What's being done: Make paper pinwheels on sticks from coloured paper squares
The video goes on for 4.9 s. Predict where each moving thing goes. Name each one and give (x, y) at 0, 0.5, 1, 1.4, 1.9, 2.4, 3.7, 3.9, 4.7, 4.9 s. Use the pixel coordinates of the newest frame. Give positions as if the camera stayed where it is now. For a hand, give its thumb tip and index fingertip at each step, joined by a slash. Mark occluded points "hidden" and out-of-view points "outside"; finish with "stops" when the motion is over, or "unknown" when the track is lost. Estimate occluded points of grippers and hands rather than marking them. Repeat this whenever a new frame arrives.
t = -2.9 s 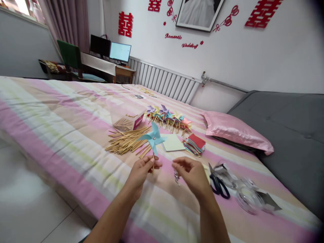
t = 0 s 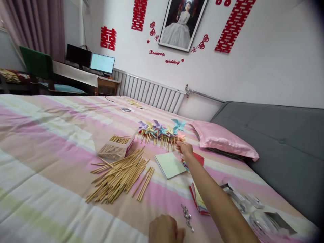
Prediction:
light blue paper pinwheel on a stick: (179, 126) (173, 126) (167, 127) stops
yellow paper square with diagonal cuts: (200, 198) (200, 198) (200, 198) (200, 198) (200, 198) (200, 198) (216, 178) (220, 173) (225, 174) (214, 174)

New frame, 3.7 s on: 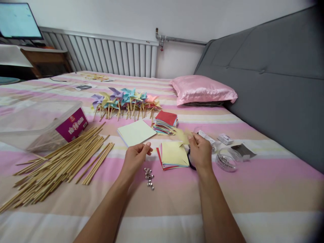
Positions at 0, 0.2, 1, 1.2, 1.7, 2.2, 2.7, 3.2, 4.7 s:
yellow paper square with diagonal cuts: (182, 136) (184, 129) (188, 129) (178, 132) (157, 144) (161, 154) (162, 151) (153, 149) (151, 159)
left hand: (152, 142)/(152, 153) (154, 143)/(160, 154) (173, 163)/(175, 154) (165, 152)/(170, 146) (151, 142)/(157, 141) (155, 146)/(160, 153) (146, 142)/(154, 142) (143, 142)/(148, 140) (148, 149)/(153, 152)
right hand: (189, 136)/(185, 135) (192, 132)/(188, 127) (198, 131)/(201, 130) (190, 133)/(192, 132) (166, 139)/(170, 138) (163, 141)/(163, 138) (166, 142)/(172, 142) (156, 148)/(160, 144) (156, 160)/(155, 165)

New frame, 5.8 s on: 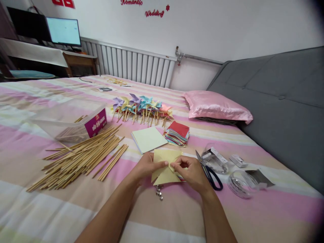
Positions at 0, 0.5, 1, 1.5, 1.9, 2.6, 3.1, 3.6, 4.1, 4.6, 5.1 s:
yellow paper square with diagonal cuts: (167, 166) (167, 167) (167, 166) (167, 163) (167, 162) (166, 161) (158, 154) (158, 153) (160, 150) (161, 151) (163, 152)
left hand: (171, 164)/(171, 161) (171, 165)/(172, 163) (171, 167)/(172, 163) (170, 161)/(169, 153) (170, 161)/(169, 152) (169, 160)/(168, 152) (160, 152)/(158, 148) (160, 151)/(159, 147) (164, 152)/(162, 147) (165, 152)/(163, 148) (168, 154)/(166, 152)
right hand: (172, 164)/(175, 170) (172, 164)/(175, 170) (172, 164)/(175, 170) (173, 161)/(177, 146) (173, 159)/(179, 142) (173, 157)/(178, 143) (177, 158)/(176, 152) (164, 167)/(161, 164) (166, 157)/(166, 160) stops

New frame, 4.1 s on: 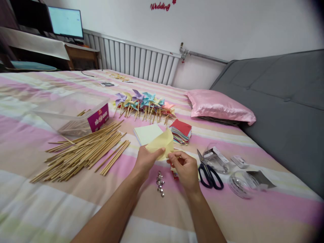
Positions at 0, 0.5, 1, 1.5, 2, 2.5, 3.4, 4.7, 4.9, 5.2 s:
yellow paper square with diagonal cuts: (163, 146) (164, 148) (166, 149) (168, 149) (166, 150) (170, 154) (170, 167) (159, 150) (160, 149) (163, 148)
left hand: (168, 148)/(165, 144) (168, 149)/(166, 145) (171, 151)/(168, 149) (171, 152)/(170, 151) (169, 150)/(167, 145) (173, 153)/(172, 147) (172, 167)/(175, 163) (161, 147)/(160, 144) (163, 149)/(162, 146) (165, 149)/(164, 146)
right hand: (169, 154)/(168, 157) (170, 154)/(168, 157) (171, 153)/(170, 157) (170, 153)/(170, 159) (172, 153)/(182, 146) (176, 152)/(183, 145) (172, 164)/(174, 149) (164, 166)/(160, 159) (165, 161)/(163, 160) (169, 153)/(168, 157)

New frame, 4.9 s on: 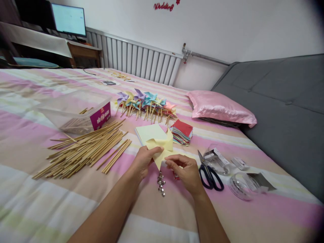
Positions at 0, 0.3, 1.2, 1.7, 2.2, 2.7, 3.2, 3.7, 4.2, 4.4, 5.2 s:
yellow paper square with diagonal cuts: (162, 148) (164, 148) (168, 148) (168, 148) (174, 153) (175, 156) (173, 162) (172, 159) (169, 155) (158, 147) (164, 147)
left hand: (165, 148)/(164, 145) (167, 149)/(166, 146) (171, 151)/(169, 148) (168, 148)/(167, 144) (176, 151)/(176, 147) (174, 153)/(173, 152) (174, 161)/(170, 162) (171, 159)/(168, 161) (167, 153)/(164, 155) (158, 146)/(157, 146) (166, 148)/(162, 153)
right hand: (167, 161)/(165, 160) (171, 153)/(169, 156) (172, 152)/(173, 158) (173, 152)/(181, 147) (176, 152)/(176, 153) (179, 154)/(178, 154) (173, 159)/(171, 158) (175, 156)/(173, 152) (189, 147)/(191, 146) (176, 158)/(174, 154) (168, 154)/(167, 157)

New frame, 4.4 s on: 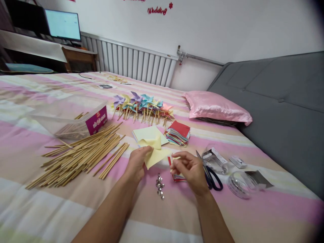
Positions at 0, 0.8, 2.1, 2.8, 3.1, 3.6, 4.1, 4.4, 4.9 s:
yellow paper square with diagonal cuts: (156, 150) (162, 149) (164, 151) (156, 147) stops
left hand: (155, 149)/(154, 149) (164, 151)/(160, 156) (166, 153)/(164, 157) (157, 148)/(155, 152) stops
right hand: (173, 160)/(172, 157) (165, 157)/(165, 159) (167, 156)/(166, 160) (162, 180)/(156, 177) (163, 181)/(157, 182) (161, 174)/(158, 171) (165, 167)/(163, 167) (167, 167)/(163, 166) (165, 173)/(158, 173)

